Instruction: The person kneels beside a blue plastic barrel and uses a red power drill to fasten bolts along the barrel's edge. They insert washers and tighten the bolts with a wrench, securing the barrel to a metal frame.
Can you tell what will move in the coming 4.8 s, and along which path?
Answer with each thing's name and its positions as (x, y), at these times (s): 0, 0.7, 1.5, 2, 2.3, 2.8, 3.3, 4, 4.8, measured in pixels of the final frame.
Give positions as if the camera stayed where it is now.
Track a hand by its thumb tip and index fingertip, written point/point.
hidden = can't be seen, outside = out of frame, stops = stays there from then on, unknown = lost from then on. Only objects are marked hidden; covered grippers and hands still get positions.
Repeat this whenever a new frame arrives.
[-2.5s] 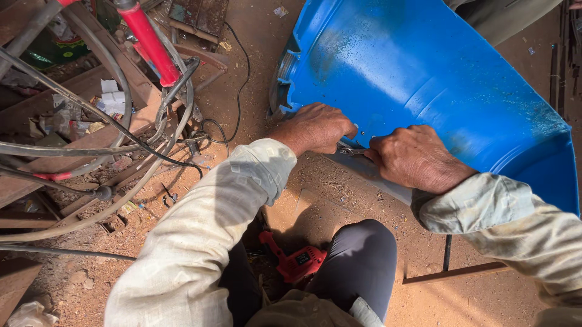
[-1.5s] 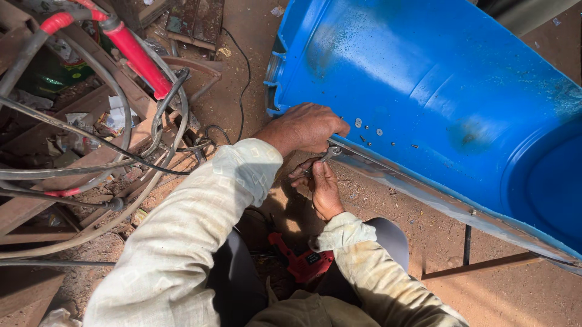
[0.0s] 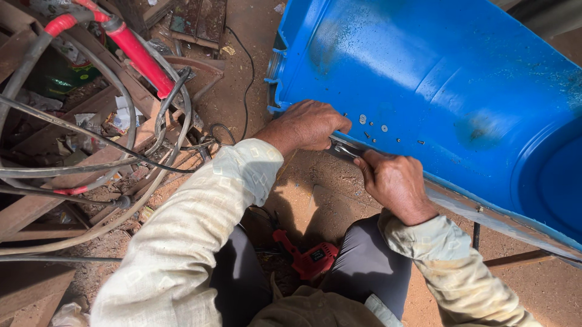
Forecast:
silver open-ended wrench: (353, 154) (335, 162) (329, 161) (354, 158) (348, 156) (335, 164) (352, 154) (341, 165) (331, 170)
left hand: (326, 145)/(346, 132) (325, 144)/(345, 132) (321, 150)/(338, 137) (322, 152)/(338, 137) (323, 152)/(340, 136) (322, 152)/(338, 138) stops
right hand: (355, 160)/(364, 164) (332, 169)/(325, 172) (327, 161)/(318, 168) (356, 165)/(364, 170) (351, 166)/(362, 175) (338, 173)/(333, 181) (354, 159)/(367, 162) (343, 170)/(347, 184) (332, 175)/(328, 180)

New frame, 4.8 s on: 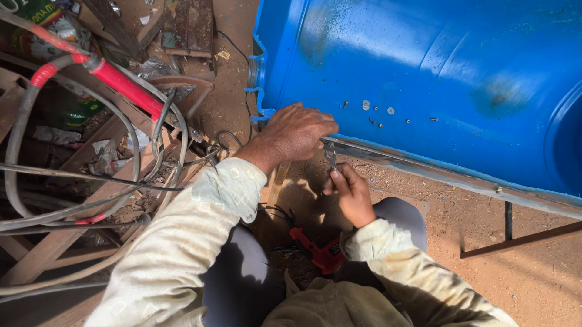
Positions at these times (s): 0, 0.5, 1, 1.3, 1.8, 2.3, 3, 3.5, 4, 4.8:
silver open-ended wrench: (333, 165) (356, 147) (353, 145) (350, 156) (340, 157) (334, 158) (306, 166) (298, 164) (248, 175) (487, 248)
left hand: (319, 148)/(330, 135) (325, 145)/(333, 135) (327, 147)/(332, 135) (320, 141)/(332, 136) (347, 142)/(327, 132) (345, 151)/(326, 150) (336, 158)/(308, 145) (336, 157)/(308, 144) (343, 153)/(311, 144) (329, 163)/(325, 138)
right hand: (334, 170)/(332, 176) (359, 155)/(372, 156) (352, 152)/(369, 158) (348, 159)/(360, 173) (340, 161)/(348, 173) (335, 161)/(340, 168) (309, 169)/(295, 179) (306, 169)/(285, 176) (254, 180)/(235, 193) (490, 258)/(476, 258)

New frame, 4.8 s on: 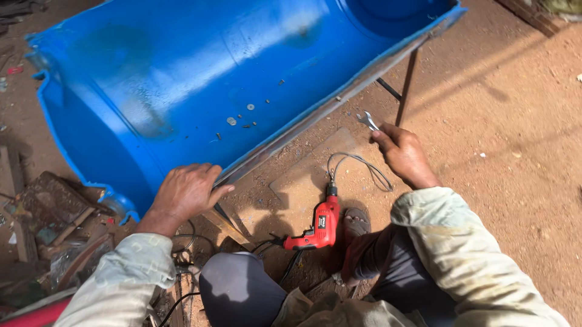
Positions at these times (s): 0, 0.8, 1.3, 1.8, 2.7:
silver open-ended wrench: (372, 126) (331, 173) (322, 163) (351, 82) outside
left hand: (234, 189)/(214, 177) (273, 155)/(256, 146) (272, 155)/(250, 146) (271, 162)/(245, 150) (276, 164)/(256, 140)
right hand: (374, 134)/(371, 140) (336, 177)/(342, 176) (330, 170)/(332, 166) (361, 74)/(362, 73) (265, 19)/(254, 14)

